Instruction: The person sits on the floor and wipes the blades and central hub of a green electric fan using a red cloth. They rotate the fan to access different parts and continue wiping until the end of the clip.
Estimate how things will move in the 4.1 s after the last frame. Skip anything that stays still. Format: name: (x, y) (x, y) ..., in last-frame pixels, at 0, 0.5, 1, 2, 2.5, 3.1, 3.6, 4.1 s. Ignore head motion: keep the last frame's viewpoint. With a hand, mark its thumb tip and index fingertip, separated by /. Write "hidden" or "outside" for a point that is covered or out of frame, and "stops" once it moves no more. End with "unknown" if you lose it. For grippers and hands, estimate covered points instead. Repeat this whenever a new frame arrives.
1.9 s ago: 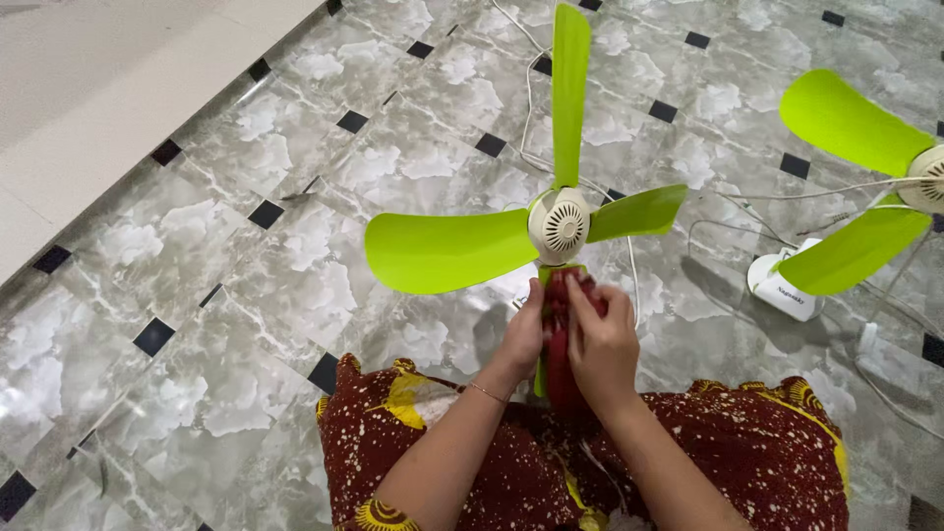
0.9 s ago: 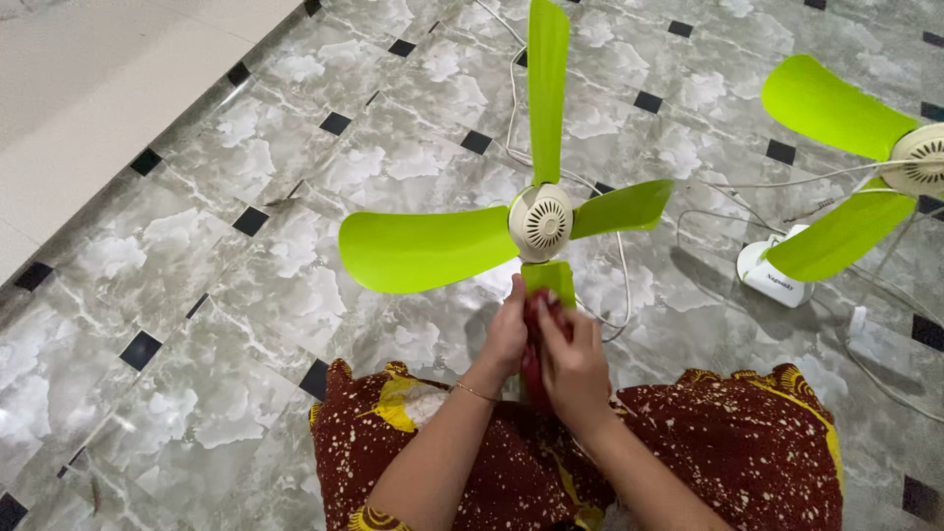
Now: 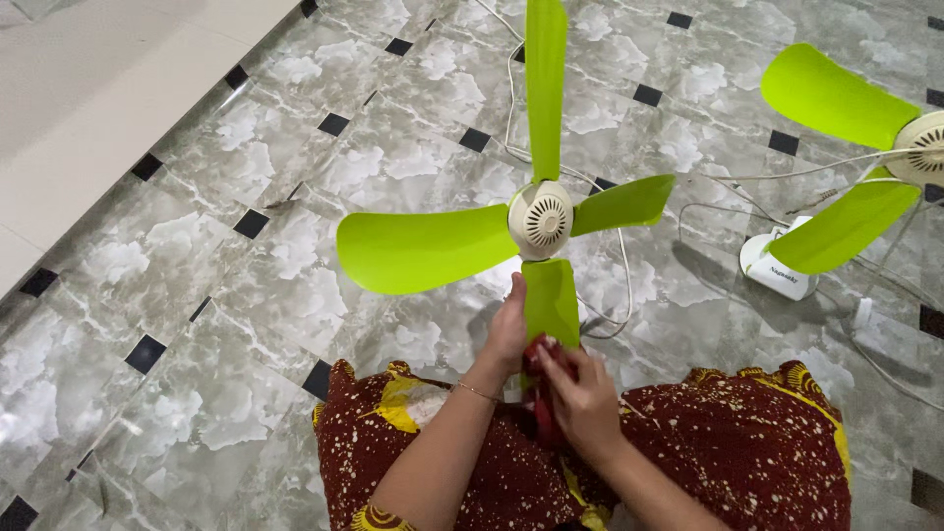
green four-blade electric fan: (541, 221) (532, 221) (535, 220) (540, 219) (528, 219) (538, 223) (531, 230) (527, 235)
red striped cloth: (543, 388) (535, 373) (562, 339) (547, 389) (577, 360) (591, 383) (598, 358) (605, 328)
left hand: (513, 278)/(554, 289) (506, 272)/(552, 289) (511, 279)/(548, 272) (509, 275)/(554, 288) (531, 283)/(534, 269) (522, 287)/(530, 282) (465, 272)/(484, 266) (503, 254)/(493, 219)
right hand: (549, 378)/(539, 344) (546, 360)/(540, 325) (558, 291)/(552, 259) (553, 385)/(543, 348) (549, 286)/(546, 279) (607, 357)/(617, 342) (589, 342)/(610, 315) (542, 288)/(542, 266)

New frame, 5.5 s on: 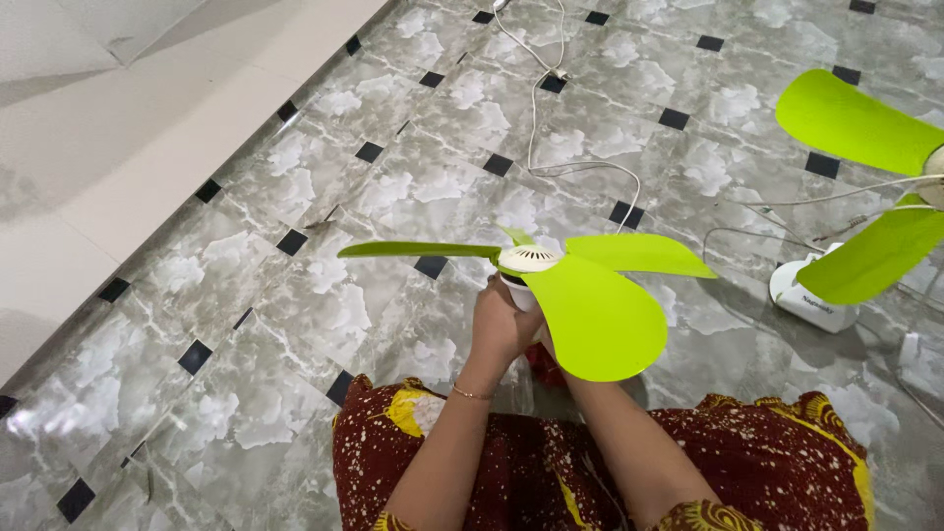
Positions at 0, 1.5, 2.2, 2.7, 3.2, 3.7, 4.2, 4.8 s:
green four-blade electric fan: (529, 263) (532, 267) (556, 258) (561, 251) (553, 253) (541, 258) (545, 257) (534, 262)
left hand: (553, 291)/(538, 269) (511, 314)/(518, 303) (560, 354)/(535, 317) (550, 350)/(529, 301) (560, 342)/(528, 300) (571, 348)/(537, 310) (571, 362)/(547, 311) (572, 365)/(542, 314)
right hand: (539, 294)/(549, 273) (596, 350)/(629, 292) (556, 280)/(571, 275) (567, 270)/(574, 262) (561, 266)/(564, 254) (528, 297)/(573, 263) (533, 288)/(569, 253) (523, 293)/(563, 256)

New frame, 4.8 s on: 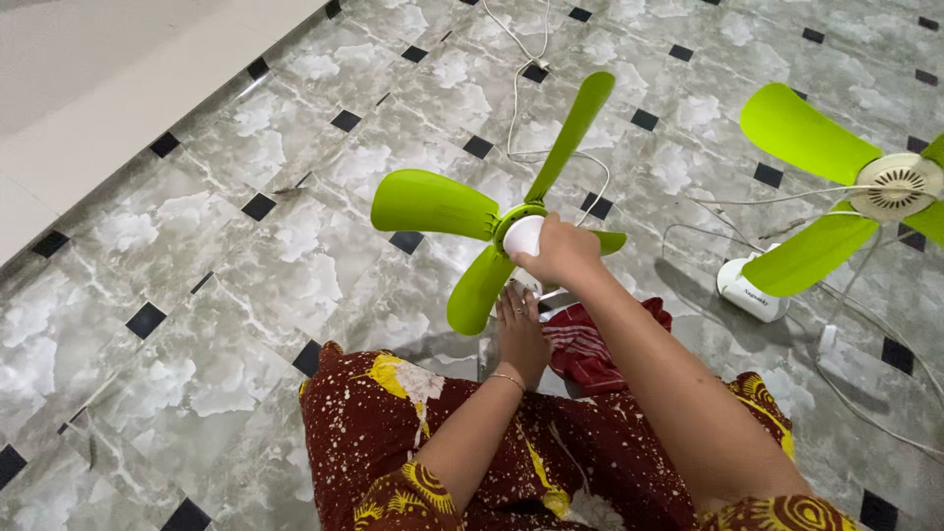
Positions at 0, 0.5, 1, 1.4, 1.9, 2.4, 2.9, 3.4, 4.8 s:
green four-blade electric fan: (525, 233) (530, 234) (537, 234) stops
red striped cloth: (593, 347) (593, 347) (593, 347) (621, 326) (656, 270) (527, 207) (641, 264) (613, 284) (557, 271)
left hand: (547, 338)/(524, 288) (541, 337)/(524, 289) (535, 340)/(525, 301) (491, 261)/(495, 261) (511, 217)/(512, 210) (515, 239)/(517, 230) (516, 235)/(471, 208) (618, 329)/(629, 285) (529, 250)/(519, 221)
right hand: (513, 261)/(553, 231) (514, 261)/(556, 238) (569, 255)/(563, 255) (582, 356)/(597, 324) (714, 263)/(710, 259) (572, 263)/(556, 248) (695, 249)/(680, 264) (601, 365)/(672, 286) (577, 280)/(581, 252)

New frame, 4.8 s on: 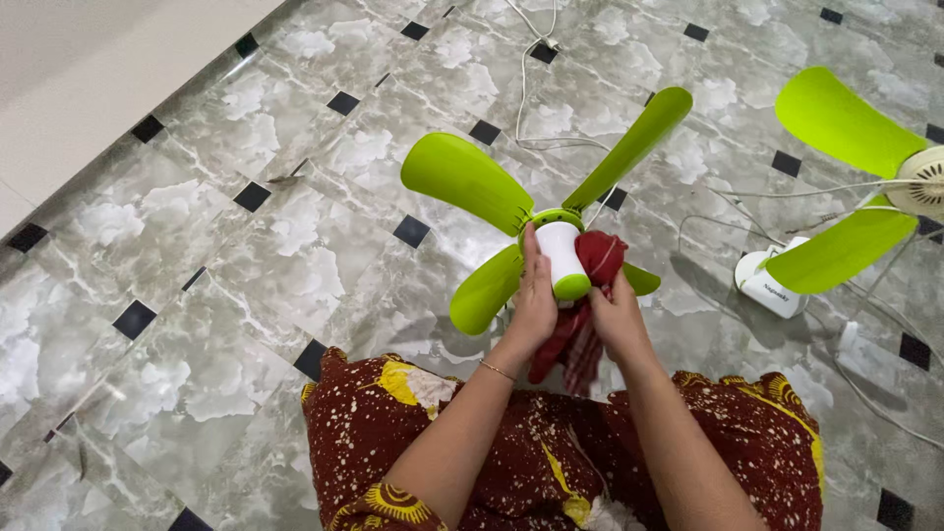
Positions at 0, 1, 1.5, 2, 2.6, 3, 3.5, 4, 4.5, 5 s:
green four-blade electric fan: (555, 236) (564, 230) (565, 230) (566, 232) (567, 228) (569, 230) (570, 222) (563, 224) stops
red striped cloth: (587, 295) (572, 268) (569, 262) (588, 332) (586, 232) (598, 238) (596, 243) (562, 259) (558, 259) (569, 270)
left hand: (541, 256)/(528, 224) (545, 261)/(543, 223) (562, 274)/(564, 246) (547, 253)/(536, 220) (583, 306)/(524, 237) (586, 303)/(524, 233) (574, 299)/(520, 234) (567, 272)/(558, 244) (553, 270)/(549, 251) (562, 265)/(565, 254)
right hand: (589, 285)/(592, 254) (587, 279)/(575, 266) (579, 276)/(569, 260) (606, 308)/(605, 289) (554, 261)/(605, 205) (560, 262)/(608, 228) (554, 268)/(601, 241) (571, 283)/(573, 263) (565, 287)/(569, 270) (576, 291)/(576, 277)

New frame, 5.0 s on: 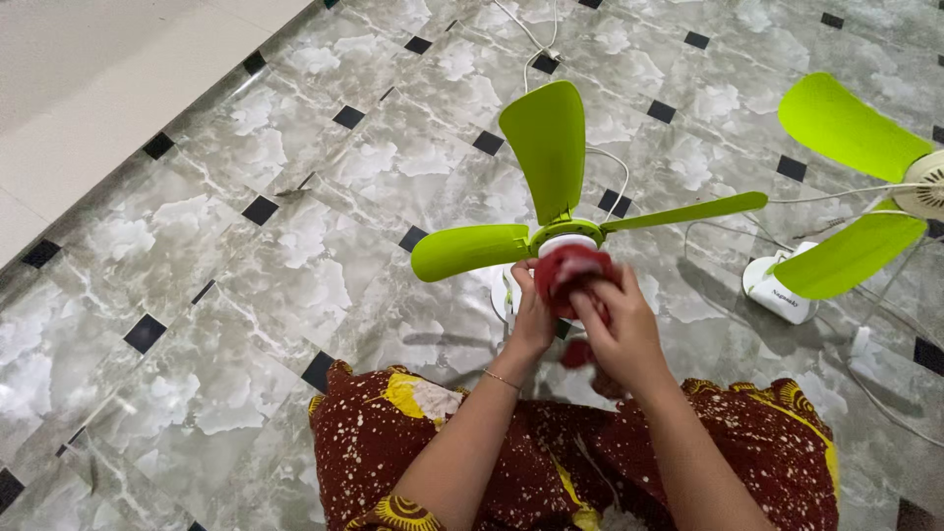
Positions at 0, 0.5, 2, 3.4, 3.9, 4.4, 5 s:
red striped cloth: (572, 280) (583, 237) (601, 266) (531, 374) (473, 313) (620, 347) (599, 249)
left hand: (565, 274)/(569, 263) (547, 268)/(540, 258) (542, 302)/(519, 280) (426, 274)/(402, 266) (395, 274)/(392, 275) (491, 295)/(487, 295) (548, 258)/(543, 258)
right hand: (580, 301)/(580, 287) (577, 246)/(578, 230) (540, 298)/(613, 256) (536, 373)/(535, 369) (447, 335)/(433, 305) (628, 366)/(618, 342) (596, 266)/(601, 239)

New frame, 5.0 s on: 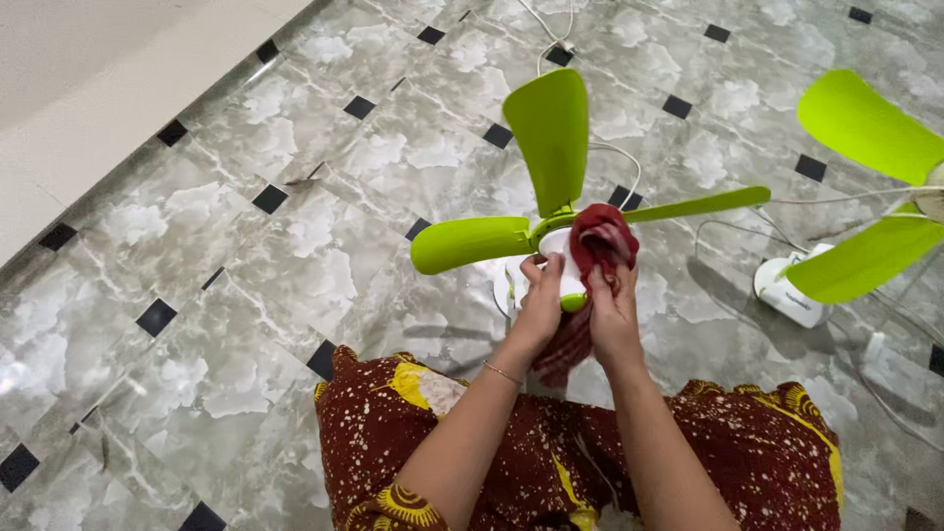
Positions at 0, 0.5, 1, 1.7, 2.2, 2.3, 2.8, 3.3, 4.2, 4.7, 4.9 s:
red striped cloth: (600, 251) (666, 296) (550, 250) (561, 255) (593, 267) (584, 268) (592, 249) (653, 340) (644, 351) stops
small clear spray bottle: hidden hidden hidden hidden hidden hidden hidden hidden (678, 339) (641, 300) (647, 295)
left hand: (549, 259)/(546, 260) (550, 262)/(545, 264) (558, 274)/(528, 236) (554, 269)/(542, 238) (553, 264)/(540, 234) (548, 265)/(537, 234) (552, 266)/(538, 236) (523, 261)/(531, 243) (521, 261)/(529, 252) (549, 278)/(552, 272) (557, 281)/(556, 278)
right hand: (597, 268)/(602, 241) (635, 344)/(629, 313) (571, 283)/(570, 262) (580, 286)/(584, 267) (592, 265)/(603, 243) (589, 286)/(595, 258) (586, 252)/(597, 223) (590, 365)/(611, 357) (678, 337)/(666, 313) (622, 289)/(617, 269) (618, 283)/(624, 258)

